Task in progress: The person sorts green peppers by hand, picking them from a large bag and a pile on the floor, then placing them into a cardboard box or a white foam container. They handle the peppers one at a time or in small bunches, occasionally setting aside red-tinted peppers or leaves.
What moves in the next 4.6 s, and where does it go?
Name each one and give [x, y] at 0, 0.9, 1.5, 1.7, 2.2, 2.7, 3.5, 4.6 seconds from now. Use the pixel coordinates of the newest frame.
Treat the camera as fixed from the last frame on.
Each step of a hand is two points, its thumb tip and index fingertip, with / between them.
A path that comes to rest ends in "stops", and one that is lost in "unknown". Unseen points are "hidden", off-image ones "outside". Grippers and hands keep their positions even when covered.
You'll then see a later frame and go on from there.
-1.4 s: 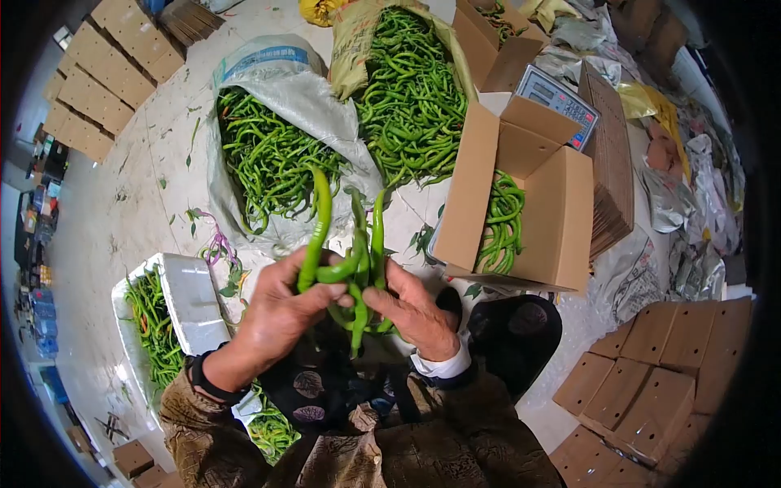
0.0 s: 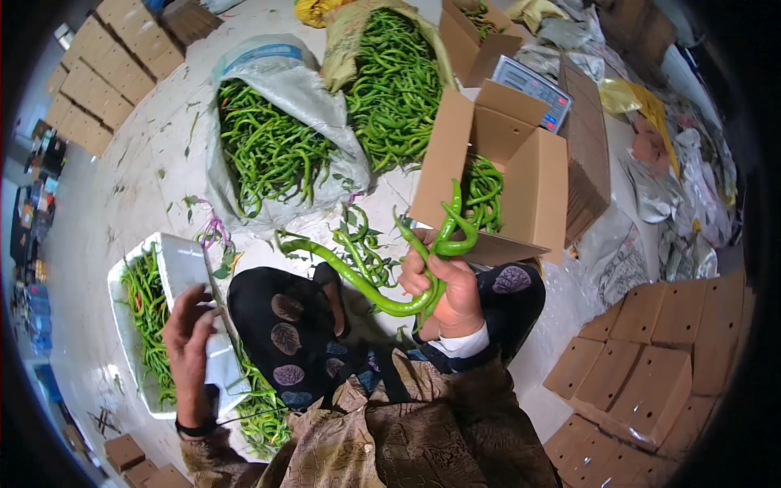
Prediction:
bunch of green peppers: [421, 268] [435, 307] [514, 182] [467, 169] hidden hidden hidden hidden
small pile of peppers and leaves: [360, 248] [360, 248] [360, 248] [360, 248] [361, 236] [342, 243] hidden hidden
left hand: [214, 315]/[203, 287] [302, 286]/[308, 272] [245, 252]/[248, 239] [293, 252]/[292, 232] [370, 257]/[373, 222] [343, 262]/[347, 242] [271, 319]/[268, 309] [295, 131]/[288, 132]
right hand: [436, 261]/[414, 234] [450, 306]/[430, 275] [550, 199]/[560, 177] [458, 259]/[460, 238] [387, 292]/[376, 298] [370, 260]/[366, 265] [333, 217]/[330, 224] [319, 153]/[325, 150]

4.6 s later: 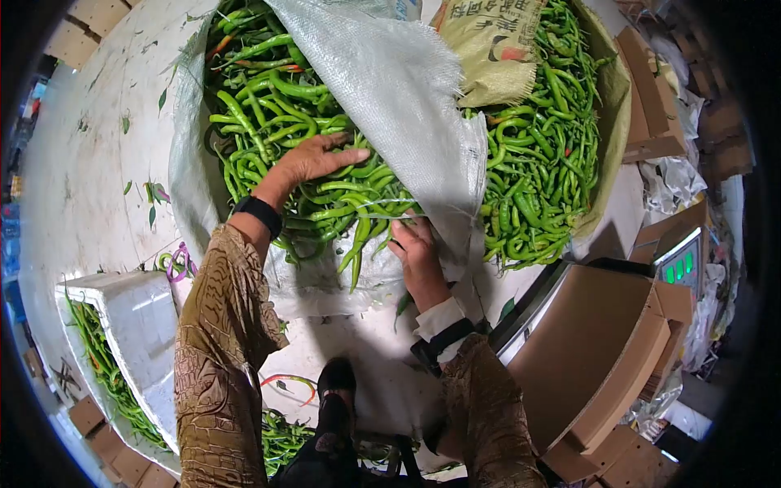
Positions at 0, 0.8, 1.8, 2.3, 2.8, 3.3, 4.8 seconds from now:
large heap of green peppers: [351, 201] [365, 248] [369, 331] stops
bunch of curly green peppers: hidden hidden hidden [349, 333] [330, 383] outside outside
left hand: [362, 160]/[339, 134] [370, 232]/[361, 203] [293, 349]/[291, 337] [347, 355]/[377, 331] [327, 402]/[342, 388] outside outside
right hand: [398, 225]/[405, 207] [390, 264]/[387, 244] [431, 365]/[429, 352] [427, 381]/[425, 367] [433, 428]/[429, 410] outside/[431, 472] outside

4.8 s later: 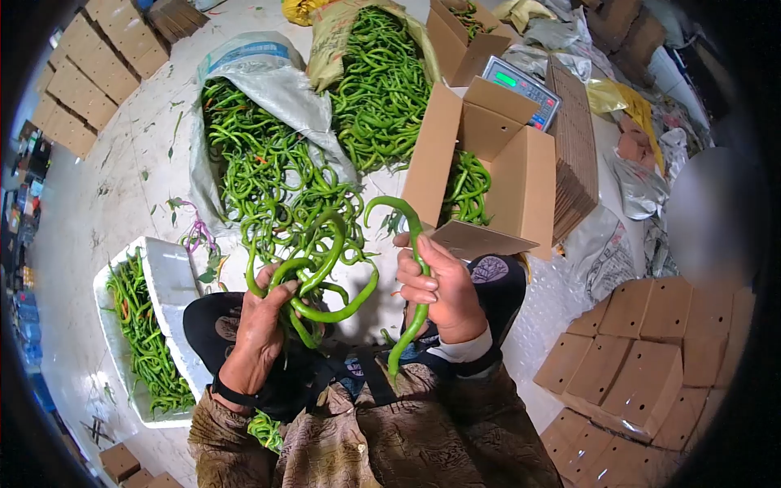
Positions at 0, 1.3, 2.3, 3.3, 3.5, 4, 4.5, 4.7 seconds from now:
bunch of curly green peppers: [311, 278] [301, 299] [284, 287] [307, 285] [308, 286] [314, 290] [307, 289] [318, 289]
long curved green pepper: [417, 262] [359, 255] [371, 291] [473, 240] [489, 210] hidden hidden hidden
left hand: [293, 286]/[293, 267] [307, 301]/[301, 284] [281, 297]/[277, 274] [290, 300]/[297, 285] [291, 301]/[294, 285] [313, 305]/[311, 282] [316, 292]/[316, 284] [328, 298]/[328, 291]
right hand: [427, 234]/[401, 239] [356, 273]/[365, 272] [362, 294]/[360, 300] [471, 239]/[465, 228] [486, 224]/[484, 212] [332, 320]/[332, 292] [358, 309]/[354, 296] [350, 300]/[346, 285]

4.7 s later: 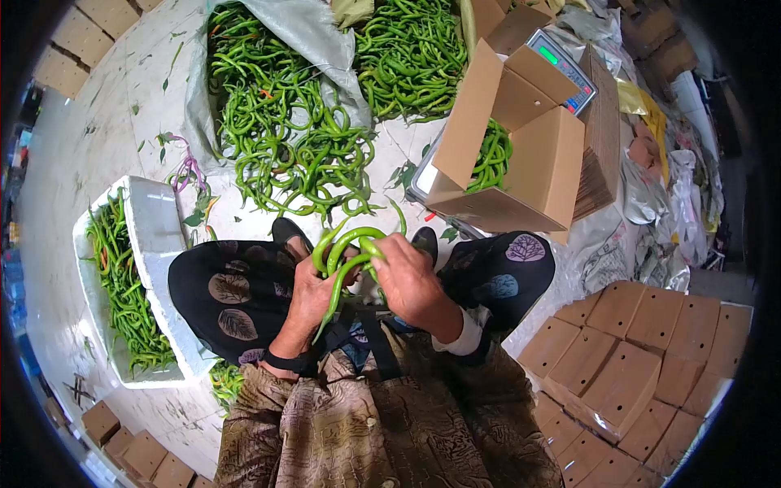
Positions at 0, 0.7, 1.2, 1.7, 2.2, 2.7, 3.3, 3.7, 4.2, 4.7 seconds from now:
bunch of curly green peppers: [336, 248] [303, 242] [323, 239] [322, 241] [323, 267] [347, 288] [371, 263] [387, 268] [397, 262] [530, 142]
pair of curved green peppers: hidden [439, 237] [451, 238] [494, 241] [514, 166] hidden hidden hidden hidden hidden
left hand: [346, 258]/[345, 250] [291, 240]/[295, 241] [316, 241]/[319, 241] [314, 242]/[317, 243] [304, 273]/[316, 268] [336, 293]/[353, 283] [334, 269]/[342, 242] [335, 286]/[321, 245] [389, 293]/[389, 254] [191, 222]/[194, 200]
right hand: [376, 264]/[372, 247] [446, 232]/[425, 224] [461, 225]/[443, 225] [514, 202]/[497, 201] [450, 248]/[450, 227] [392, 280]/[385, 244] [408, 236]/[384, 237] [415, 240]/[385, 236] [397, 261]/[386, 241] [595, 192]/[582, 177]

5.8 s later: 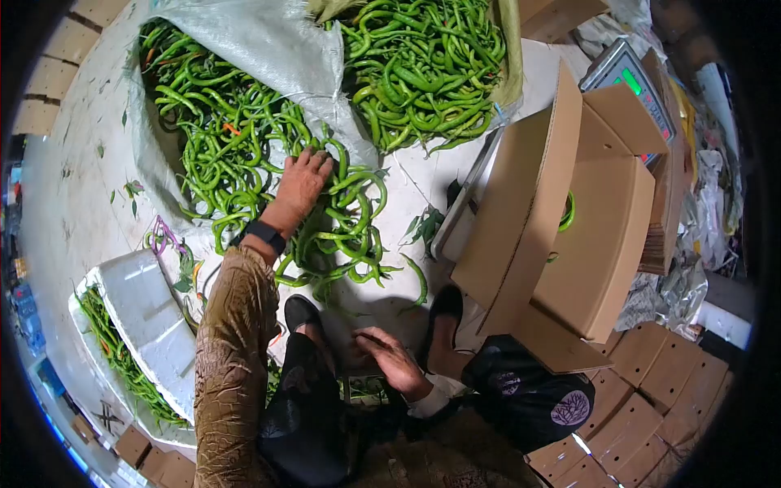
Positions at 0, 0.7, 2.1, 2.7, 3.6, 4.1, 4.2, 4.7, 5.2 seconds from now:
handful of green peppers: [320, 165] [306, 204] [207, 266] [207, 384] [356, 395] [318, 400] [308, 394] [307, 373] [319, 375]
curled light green pepper: hidden hidden [211, 282] outside [405, 463] [418, 477] [454, 481] outside outside
left hand: [316, 179]/[330, 160] [297, 250]/[289, 220] [211, 392]/[174, 296] unknown
right hand: [361, 340]/[353, 335] [364, 333]/[357, 328] [378, 359]/[367, 351] outside outside outside [500, 465]/[494, 453] outside [387, 481]/[391, 465]

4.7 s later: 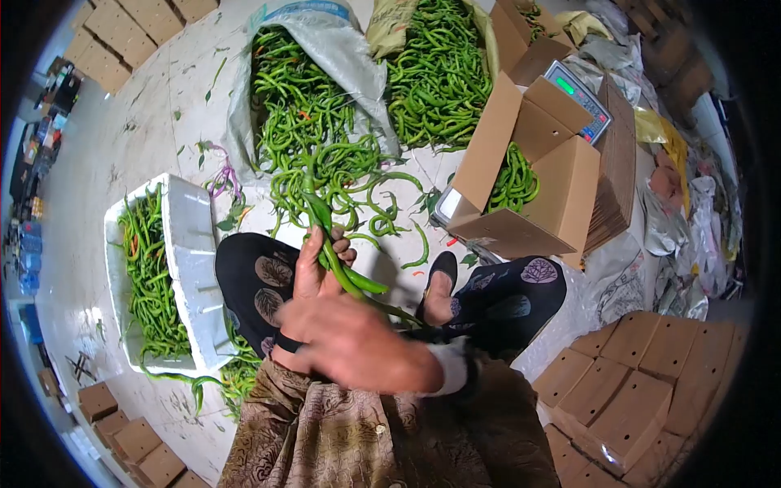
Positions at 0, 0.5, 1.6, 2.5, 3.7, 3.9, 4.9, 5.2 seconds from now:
handful of green peppers: [332, 250] [343, 243] [406, 244] [457, 217] [514, 170] hidden hidden hidden
curled light green pepper: [177, 377] [215, 416] [215, 416] hidden hidden hidden hidden hidden
small green pepper: hidden hidden [357, 282] [182, 286] hidden hidden hidden hidden
slender green pepper: hidden hidden hidden hidden [353, 214] [352, 217] [354, 206] [369, 239]
left hand: [316, 228]/[328, 227] [316, 233]/[331, 212] [387, 281]/[380, 243] [184, 259]/[178, 239] [355, 222]/[350, 213] [352, 226]/[346, 218] [348, 199]/[356, 195] [367, 222]/[372, 215]
right hand: [305, 360]/[284, 320] [387, 272]/[393, 258] [404, 237]/[398, 225] [492, 216]/[454, 188] [380, 266]/[375, 261] [382, 267]/[378, 267] [386, 248]/[380, 249] [386, 249]/[380, 250]

